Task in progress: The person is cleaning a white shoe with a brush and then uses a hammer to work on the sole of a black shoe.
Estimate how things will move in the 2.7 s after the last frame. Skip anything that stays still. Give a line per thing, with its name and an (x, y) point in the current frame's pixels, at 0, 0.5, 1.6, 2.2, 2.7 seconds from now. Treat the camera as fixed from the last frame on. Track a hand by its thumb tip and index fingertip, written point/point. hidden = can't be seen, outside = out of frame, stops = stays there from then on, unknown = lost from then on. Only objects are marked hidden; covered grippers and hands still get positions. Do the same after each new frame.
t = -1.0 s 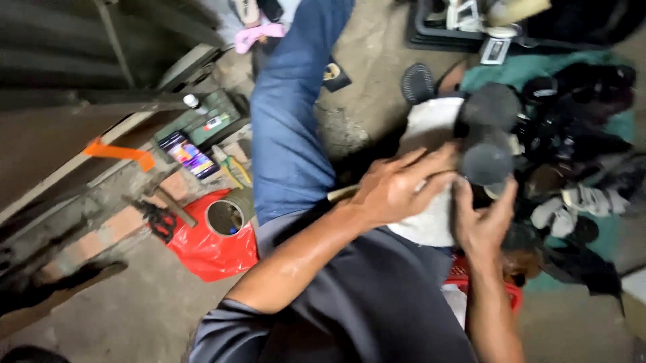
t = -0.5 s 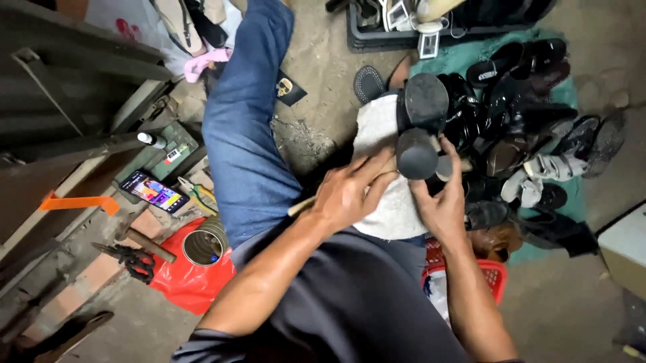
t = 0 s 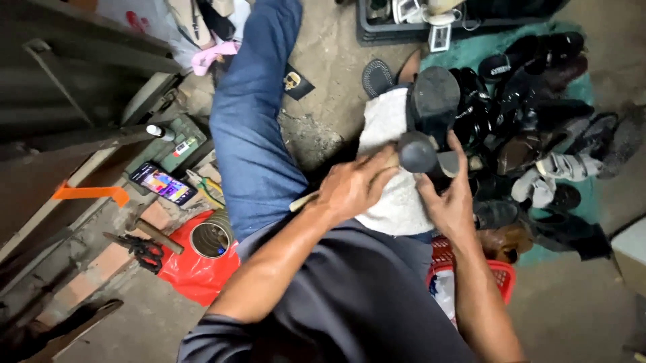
black rubber mallet with wooden handle: (410, 154) (413, 147) (404, 112) (388, 123) (385, 114)
black heeled shoe: (437, 121) (437, 110) (434, 134) (440, 147) (435, 157)
left hand: (396, 173)/(399, 152) (398, 167)/(398, 144) (389, 139)/(387, 114) (383, 149)/(383, 126) (372, 136)/(373, 115)
right hand: (422, 174)/(453, 134) (422, 174)/(451, 137) (425, 164)/(446, 138) (434, 179)/(448, 168) (442, 190)/(450, 179)

